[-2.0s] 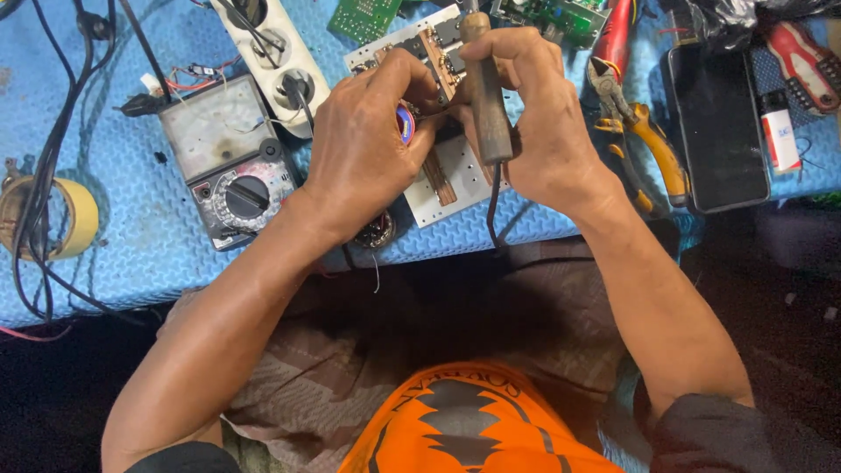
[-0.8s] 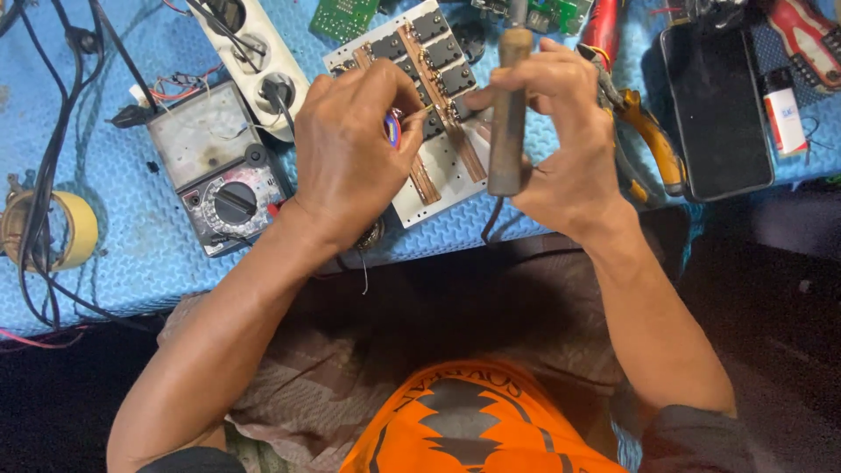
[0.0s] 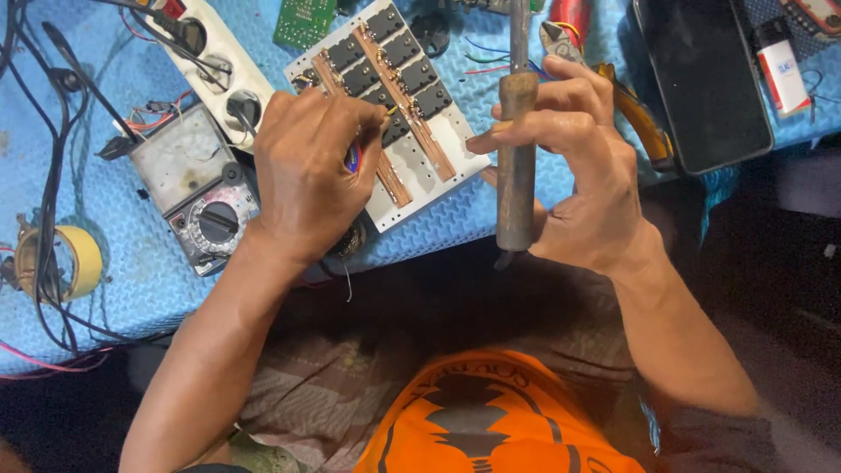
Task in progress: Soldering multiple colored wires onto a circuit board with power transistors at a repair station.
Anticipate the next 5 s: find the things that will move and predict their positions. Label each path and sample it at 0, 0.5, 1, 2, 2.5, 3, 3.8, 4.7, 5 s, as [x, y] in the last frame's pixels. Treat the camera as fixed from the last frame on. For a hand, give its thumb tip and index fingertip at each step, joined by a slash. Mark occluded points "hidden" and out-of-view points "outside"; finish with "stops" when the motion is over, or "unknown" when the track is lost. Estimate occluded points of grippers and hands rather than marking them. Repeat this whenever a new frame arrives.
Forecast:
wooden-handled soldering iron: [518, 108] [515, 123] [507, 167] [483, 163] [480, 163] [479, 164] [475, 165] [536, 137] [525, 113]
left hand: [361, 116]/[374, 129] [369, 129]/[377, 135] [378, 136]/[377, 133] stops
right hand: [484, 166]/[501, 140] [484, 186]/[504, 152] [508, 198]/[517, 157] [480, 184]/[486, 147] [480, 186]/[486, 148] [478, 188]/[485, 154] [475, 188]/[479, 155] [535, 176]/[557, 129] [517, 162]/[543, 119]

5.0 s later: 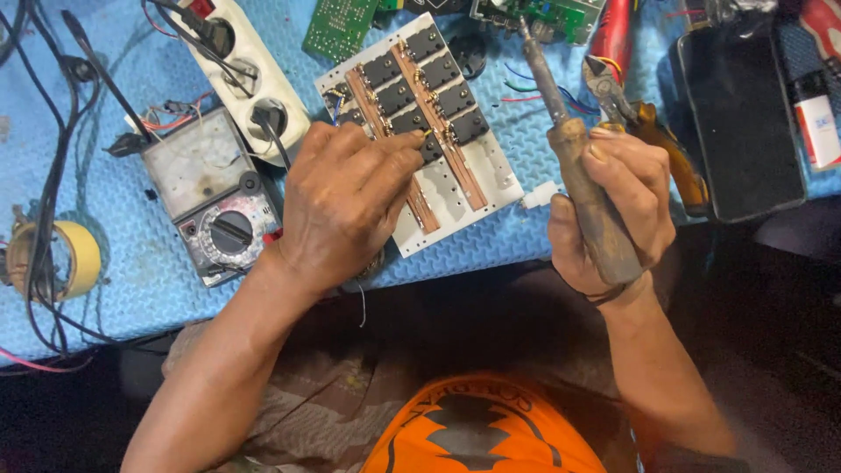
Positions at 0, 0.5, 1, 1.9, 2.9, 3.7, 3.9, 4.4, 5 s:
blue and red spool of solder wire: hidden hidden [324, 163] hidden [345, 194] [344, 164] [347, 164] [345, 176] hidden
yellow wire: [427, 133] [429, 128] [403, 141] [410, 137] [403, 141] [398, 145] [400, 144] [405, 139] [409, 139]
left hand: [411, 159]/[416, 158] [412, 158]/[419, 153] [375, 139]/[377, 127] [389, 159]/[403, 150] [365, 165]/[389, 154] [381, 144]/[389, 133] [373, 143]/[392, 140] [382, 131]/[392, 156] [394, 142]/[400, 140]

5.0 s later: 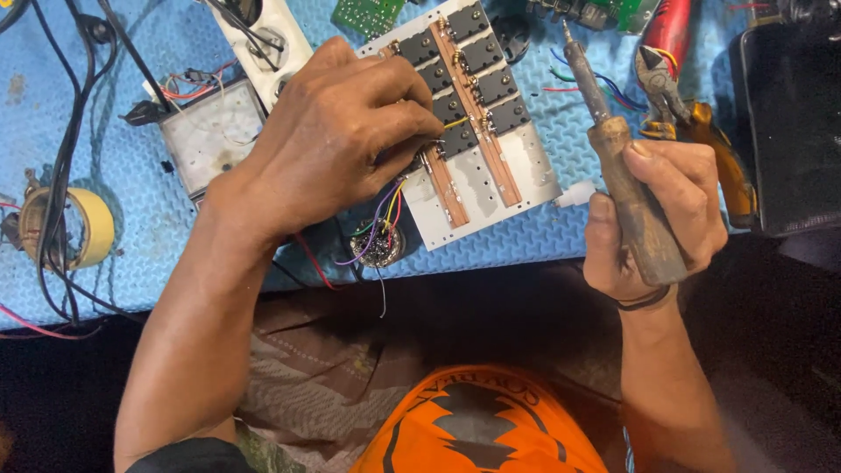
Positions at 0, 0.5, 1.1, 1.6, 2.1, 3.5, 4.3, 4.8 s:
wooden-handled soldering iron: [616, 152] [615, 153] [614, 157] [615, 167] [611, 166] [607, 173] stops
blue and red spool of solder wire: hidden hidden [391, 141] [373, 129] [391, 138] stops
yellow wire: [448, 126] [445, 127] [446, 127] [432, 132] [441, 128] [444, 128] [389, 199] [389, 200]
left hand: [431, 128]/[438, 127] [424, 132]/[431, 128] [419, 127]/[425, 126] [419, 134]/[433, 122] [410, 143]/[443, 125] [402, 143]/[449, 128] [397, 138]/[461, 132] [403, 141]/[467, 136]
right hand: [600, 199]/[631, 161] [600, 197]/[630, 159] [599, 202]/[631, 165] [601, 217]/[634, 176] [597, 214]/[629, 173] [594, 218]/[625, 180] [595, 229]/[630, 188] [594, 227]/[627, 187]

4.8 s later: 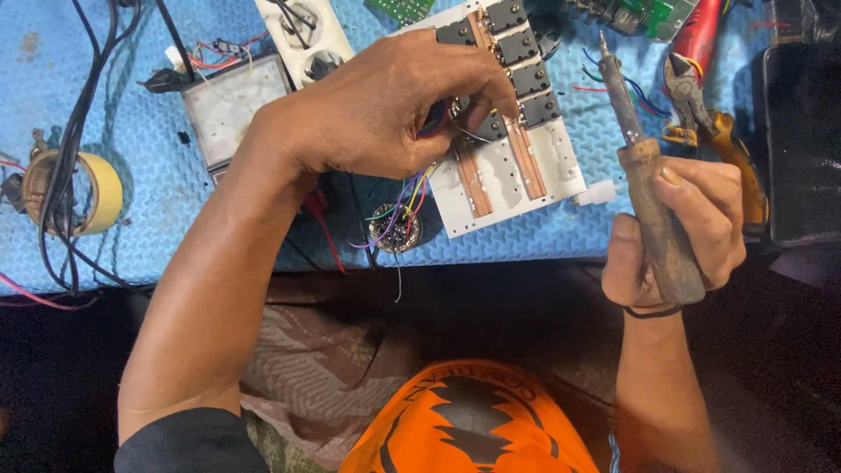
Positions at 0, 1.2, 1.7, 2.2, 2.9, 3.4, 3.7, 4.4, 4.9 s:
wooden-handled soldering iron: [645, 172] [644, 175] [658, 180] [639, 183] [641, 188] [641, 191] [636, 201] [594, 184] [593, 181]
blue and red spool of solder wire: [432, 120] [411, 91] [415, 89] [414, 106] [413, 111] [411, 103] [412, 87] [427, 83] [431, 82]
yellow wire: [422, 181] [465, 121] [464, 118] [477, 116] [479, 114] [469, 116] [460, 121] [472, 116] [471, 116]
left hand: [440, 123]/[508, 122] [454, 116]/[464, 101] [445, 117]/[457, 99] [438, 121]/[451, 121] [457, 119]/[454, 118] [450, 121]/[456, 105] [452, 104]/[473, 70] [458, 106]/[471, 82] [454, 106]/[471, 89]
right hand: [623, 221]/[660, 183] [623, 222]/[660, 185] [661, 234]/[693, 170] [639, 229]/[663, 177] [638, 229]/[662, 182] [644, 225]/[663, 188] [652, 247]/[674, 197] [617, 231]/[616, 174] [610, 220]/[619, 175]

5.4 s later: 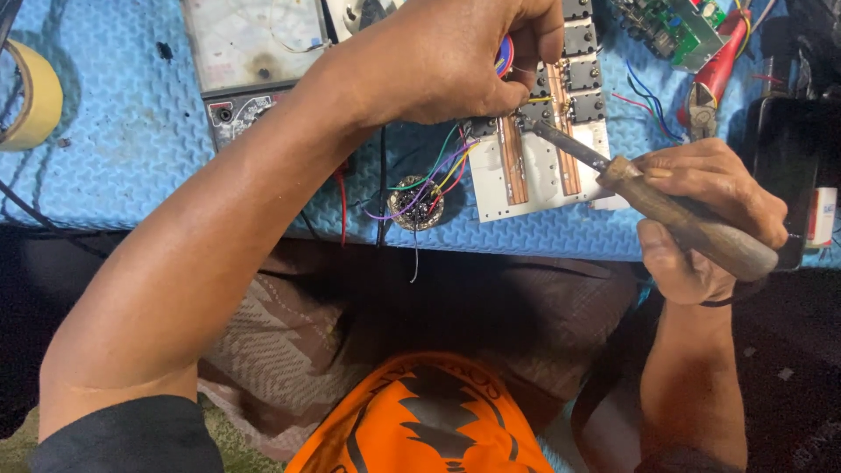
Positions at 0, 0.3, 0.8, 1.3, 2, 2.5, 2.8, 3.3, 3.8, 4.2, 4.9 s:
wooden-handled soldering iron: [636, 187] [636, 186] [635, 186] [633, 185] [696, 174] [674, 179] [654, 183] [647, 184] [637, 184] stops
blue and red spool of solder wire: [505, 55] [505, 55] [505, 55] [504, 54] [503, 59] [468, 93] [467, 112] [472, 124] hidden hidden hidden
left hand: [512, 91]/[543, 71] [516, 90]/[543, 70] [519, 88]/[546, 69] [517, 88]/[545, 71] [525, 90]/[557, 71] [521, 99]/[516, 74] [505, 105]/[497, 100] [499, 107]/[502, 106] [503, 120]/[517, 104] [500, 117]/[501, 110] [498, 116]/[491, 114]
right hand: [648, 223]/[654, 181] [643, 215]/[658, 184] [642, 217]/[653, 185] [640, 214]/[652, 183] [715, 216]/[726, 175] [699, 227]/[701, 175] [688, 235]/[681, 182] [677, 229]/[679, 182] [663, 223]/[655, 179] [659, 221]/[653, 180] [656, 221]/[652, 181]

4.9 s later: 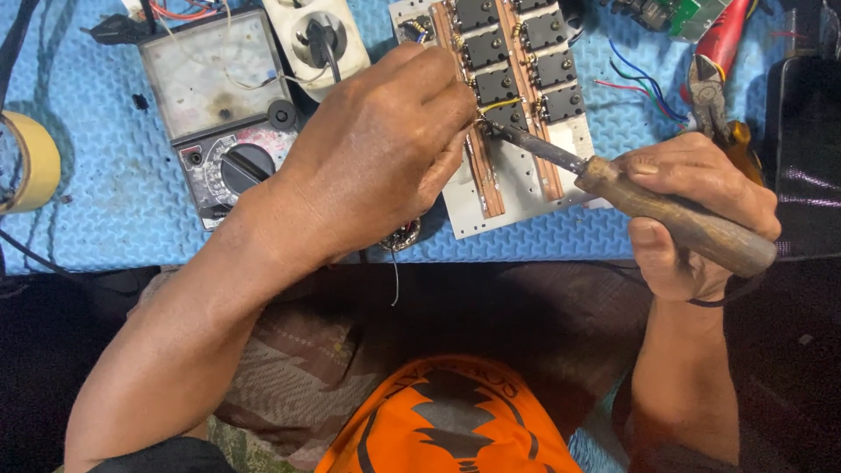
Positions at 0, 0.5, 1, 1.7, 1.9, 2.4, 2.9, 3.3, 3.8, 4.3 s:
wooden-handled soldering iron: [615, 185] [621, 184] [620, 185] [618, 184] [617, 185] [638, 181] [656, 165] stops
blue and red spool of solder wire: hidden [418, 125] [416, 110] [425, 100] [426, 101] [426, 100] [424, 99] [419, 110] hidden hidden
left hand: [454, 130]/[444, 131] [443, 115]/[470, 107] [450, 113]/[472, 113] [448, 111]/[471, 110] [451, 113]/[470, 108] [451, 111]/[470, 109] [457, 111]/[472, 105] [447, 108]/[480, 117] [440, 112]/[481, 122] [433, 105]/[481, 118]
right hand: [641, 226]/[639, 178] [649, 223]/[645, 177] [647, 225]/[642, 176] [641, 219]/[644, 174] [642, 217]/[646, 176] [670, 222]/[672, 173] [684, 206]/[688, 157] [683, 211]/[686, 160] [677, 212]/[679, 158] [675, 210]/[676, 157]

